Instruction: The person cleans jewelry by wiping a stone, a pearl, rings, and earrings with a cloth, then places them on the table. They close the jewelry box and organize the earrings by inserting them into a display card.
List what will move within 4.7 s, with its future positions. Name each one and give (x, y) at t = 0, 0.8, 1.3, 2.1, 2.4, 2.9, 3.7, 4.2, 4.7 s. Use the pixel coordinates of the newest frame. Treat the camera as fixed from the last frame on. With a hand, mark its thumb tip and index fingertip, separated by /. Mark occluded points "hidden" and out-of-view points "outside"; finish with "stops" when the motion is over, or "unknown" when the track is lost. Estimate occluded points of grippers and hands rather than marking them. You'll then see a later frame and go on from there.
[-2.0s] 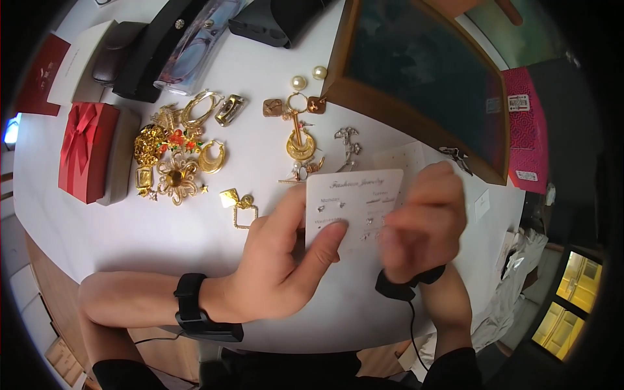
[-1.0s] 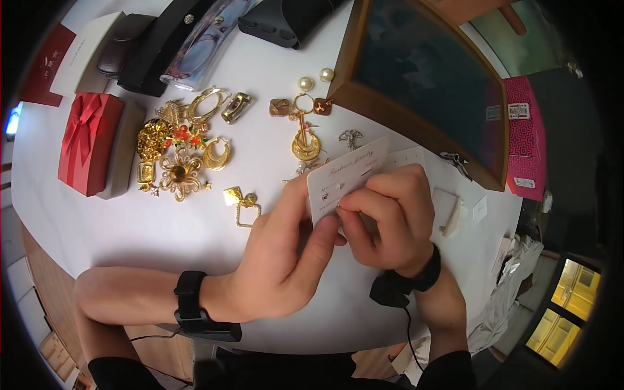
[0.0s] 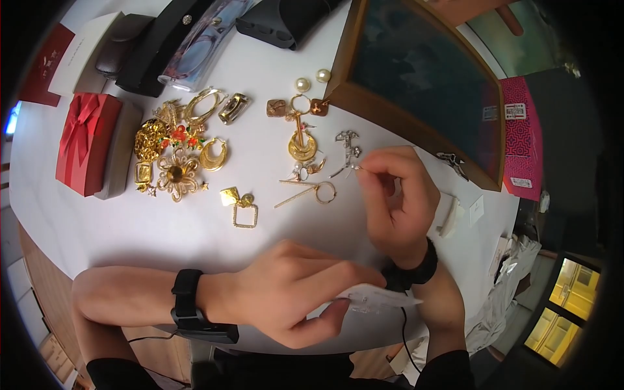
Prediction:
white display card filled with stud earrings: (372, 300) (362, 241) (344, 188) (353, 178) (355, 179) (354, 181) (371, 308) (368, 313) (370, 304)
pearl stud earring: hidden hidden (421, 148) hidden hidden (328, 211) (342, 294) (341, 295) (345, 288)
left hand: (331, 292)/(368, 278) (332, 253)/(343, 199) (324, 228)/(325, 176) (318, 221)/(329, 157) (319, 223)/(331, 158) (314, 226)/(337, 159) (314, 292)/(364, 279) (316, 299)/(364, 292) (317, 292)/(365, 283)
right hand: (369, 169)/(375, 164) (349, 185)/(361, 180) (405, 158)/(412, 144) (324, 224)/(331, 210) (324, 224)/(331, 210) (323, 218)/(333, 207) (349, 175)/(336, 162) (324, 183)/(316, 172) (322, 190)/(324, 184)

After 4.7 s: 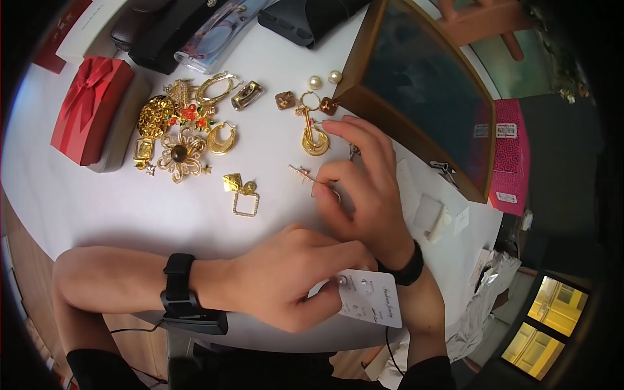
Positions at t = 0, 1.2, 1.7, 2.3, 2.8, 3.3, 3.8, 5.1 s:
white display card filled with stud earrings: (368, 297) (358, 164) (360, 170) (361, 173) (357, 169) (353, 189) (356, 226) (354, 260)
pearl stud earring: (343, 281) (334, 192) (334, 195) (334, 195) (328, 191) (328, 215) (327, 237) hidden
pearl stud earring: hidden (351, 194) (349, 188) (345, 192) (345, 189) (342, 215) (339, 239) hidden
left hand: (316, 284)/(363, 277) (329, 206)/(337, 156) (330, 211)/(333, 163) (332, 206)/(336, 168) (327, 196)/(334, 161) (346, 199)/(347, 165) (363, 243)/(358, 198) (358, 270)/(366, 247)
right hand: (324, 185)/(329, 179) (340, 202)/(363, 191) (344, 194)/(355, 186) (348, 196)/(349, 189) (397, 192)/(415, 174) (408, 181)/(405, 166) (376, 257)/(385, 233) (379, 268)/(380, 270)

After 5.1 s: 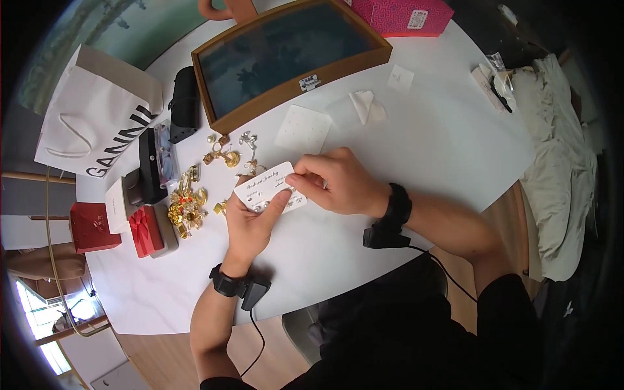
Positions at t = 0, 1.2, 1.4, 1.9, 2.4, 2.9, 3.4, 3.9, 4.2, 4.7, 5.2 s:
white display card filled with stud earrings: (270, 190) (274, 188) (264, 182) (259, 179) (268, 184) (270, 186) (269, 187) (265, 183) (278, 161) (407, 55) (413, 58)
pearl stud earring: hidden hidden hidden (249, 198) (258, 202) (261, 206) (262, 208) (256, 204) hidden hidden hidden
pearl stud earring: hidden hidden hidden (257, 193) (265, 198) (269, 201) (270, 203) (263, 200) hidden hidden hidden
left hand: (286, 193)/(278, 178) (260, 186)/(268, 174) (250, 183)/(257, 169) (282, 193)/(254, 161) (289, 198)/(266, 166) (293, 200)/(285, 179) (294, 203)/(283, 176) (289, 199)/(272, 172) (279, 197)/(255, 163) (264, 190)/(265, 170) (267, 190)/(274, 179)
right hand: (292, 180)/(304, 181) (293, 174)/(300, 173) (293, 179)/(292, 170) (291, 184)/(290, 171) (293, 177)/(305, 175) (294, 178)/(307, 176) (293, 180)/(308, 178) (292, 182)/(301, 175) (307, 158)/(311, 156) (411, 71)/(401, 69) (418, 65)/(412, 67)

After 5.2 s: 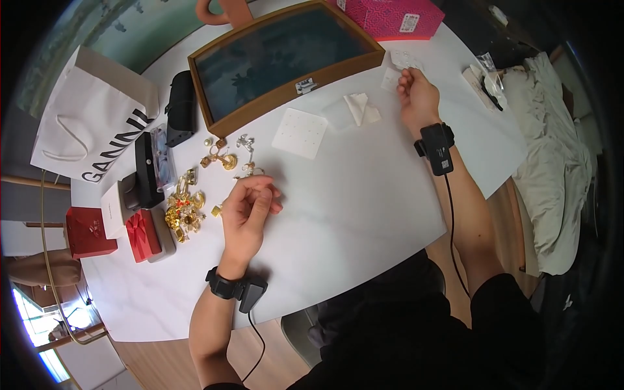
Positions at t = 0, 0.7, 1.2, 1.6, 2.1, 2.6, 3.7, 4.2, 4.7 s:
empty white earring display card: (299, 133) (299, 133) (299, 133) (301, 140) (286, 134) (271, 183) (271, 178) hidden hidden
translucent white sheet: (337, 115) (337, 115) hidden hidden hidden hidden (338, 107) (286, 196) (283, 205)
left hand: (265, 191)/(272, 180) (269, 193)/(275, 184) (270, 192)/(274, 180) (273, 195)/(278, 179) (256, 187)/(270, 175) (257, 190)/(258, 182) (263, 193)/(260, 176) (260, 204)/(259, 204) (252, 211)/(245, 215)
right hand: (410, 68)/(404, 69) (401, 57)/(399, 63) (305, 156)/(306, 115) (308, 162)/(314, 116) (315, 150)/(297, 122) (331, 121)/(316, 104) (331, 119)/(331, 89) (317, 177)/(299, 172) (322, 185)/(299, 185)

